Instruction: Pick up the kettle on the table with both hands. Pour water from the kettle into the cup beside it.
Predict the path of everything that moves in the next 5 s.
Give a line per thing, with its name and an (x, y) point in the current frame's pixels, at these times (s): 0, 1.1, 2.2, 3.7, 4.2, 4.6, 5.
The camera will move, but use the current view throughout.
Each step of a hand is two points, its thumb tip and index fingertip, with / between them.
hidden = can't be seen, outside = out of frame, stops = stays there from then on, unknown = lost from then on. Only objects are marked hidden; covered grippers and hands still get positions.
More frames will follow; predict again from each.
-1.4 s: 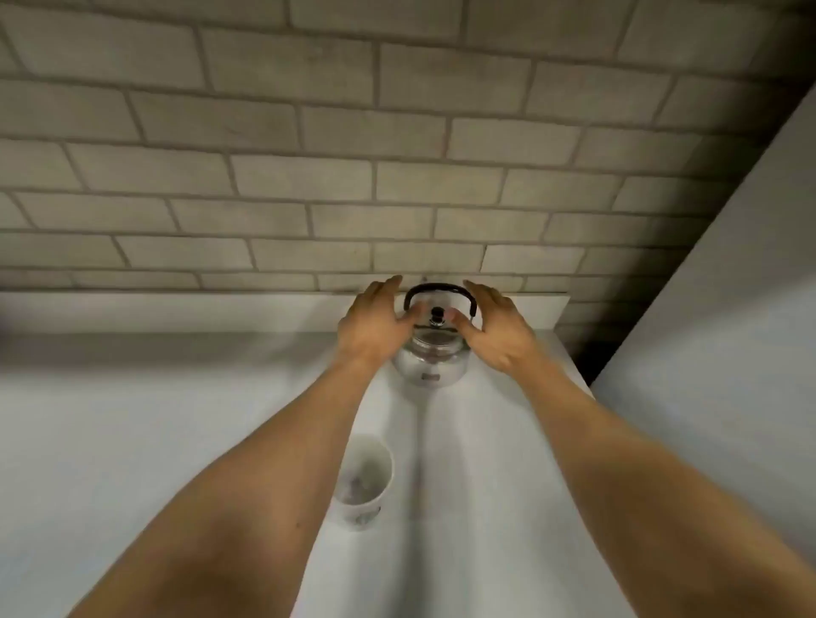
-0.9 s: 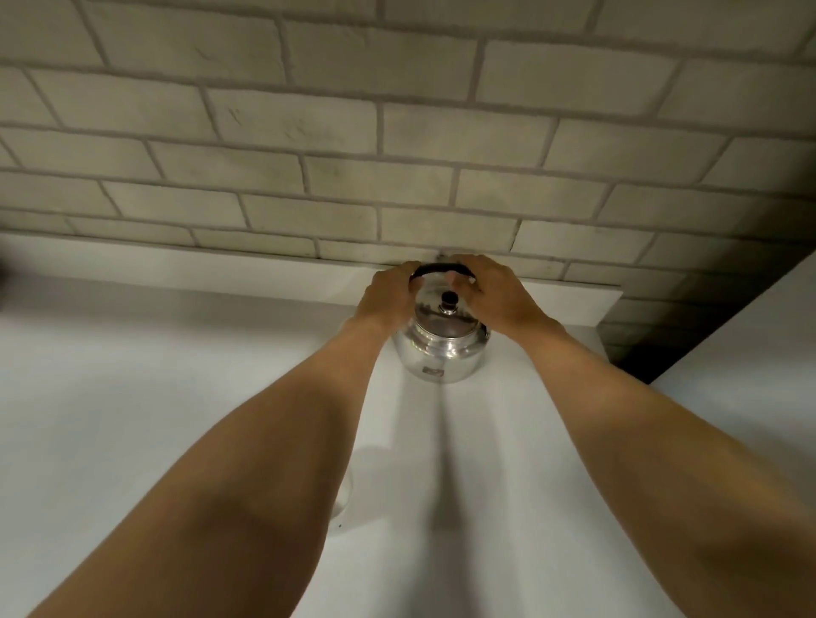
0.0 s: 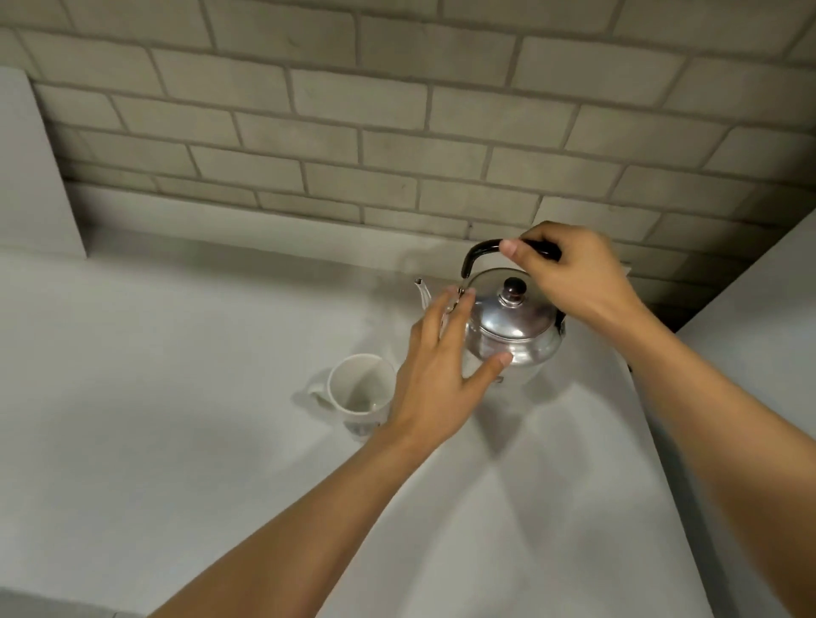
silver kettle with black handle: (510, 322) (504, 395) (514, 370) (520, 363) stops
left hand: (509, 350)/(473, 288) (479, 418)/(470, 366) (481, 393)/(460, 342) (483, 387)/(456, 336) stops
right hand: (506, 237)/(512, 252) (433, 317)/(451, 316) (383, 312)/(407, 308) (379, 310)/(409, 304) (375, 309)/(400, 298) stops

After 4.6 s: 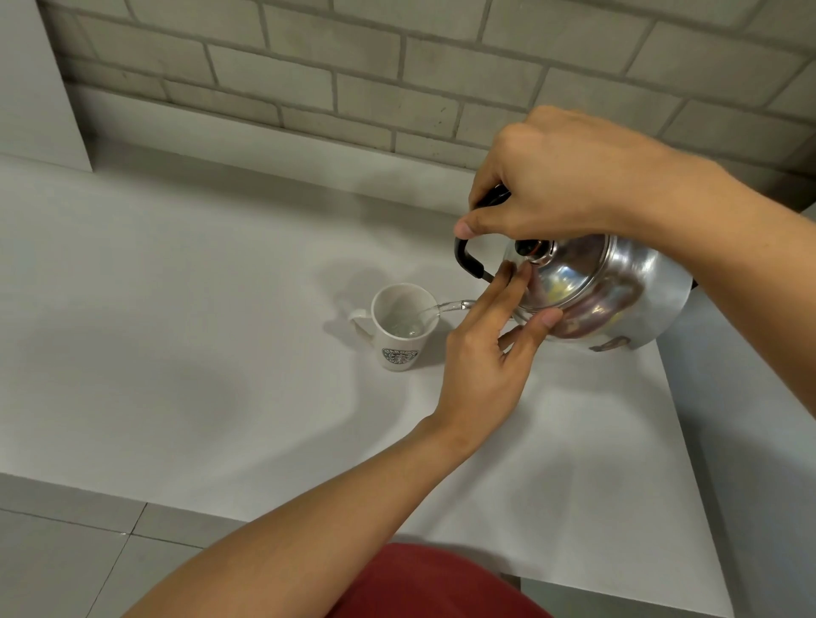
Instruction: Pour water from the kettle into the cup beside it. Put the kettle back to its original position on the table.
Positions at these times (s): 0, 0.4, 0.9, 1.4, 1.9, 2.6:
silver kettle with black handle: (593, 280) (593, 282) (558, 305) (566, 328) (574, 309) (516, 231)
left hand: (543, 308)/(517, 257) (543, 310)/(519, 259) (531, 327)/(519, 279) (528, 296)/(510, 261) (548, 242)/(553, 230) (500, 178)/(498, 176)
right hand: (446, 223)/(469, 216) (446, 225)/(468, 218) (485, 221)/(494, 216) (581, 240)/(583, 241) (625, 247)/(614, 221) (566, 195)/(558, 188)

